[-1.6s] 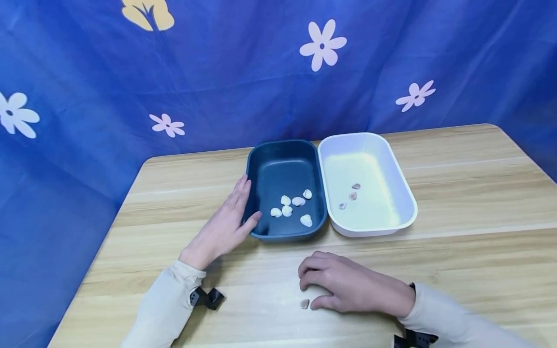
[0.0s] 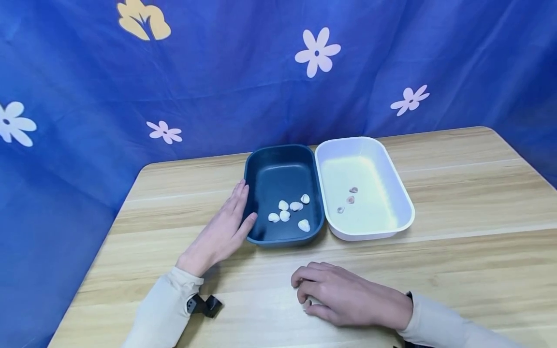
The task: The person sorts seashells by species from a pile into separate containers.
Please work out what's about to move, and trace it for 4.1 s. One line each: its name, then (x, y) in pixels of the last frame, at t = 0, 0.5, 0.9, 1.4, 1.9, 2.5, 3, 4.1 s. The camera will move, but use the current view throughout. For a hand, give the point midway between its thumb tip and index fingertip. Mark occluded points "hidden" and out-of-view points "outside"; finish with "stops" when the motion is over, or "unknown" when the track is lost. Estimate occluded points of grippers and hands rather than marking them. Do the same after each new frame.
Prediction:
small brown seashell: (306, 304) (310, 290) (313, 276) (321, 253) (346, 214) (353, 204) (357, 199) (359, 200)
right hand: (290, 310) (293, 294) (298, 282) (306, 256) (330, 217) (338, 207) (342, 202) (345, 202)

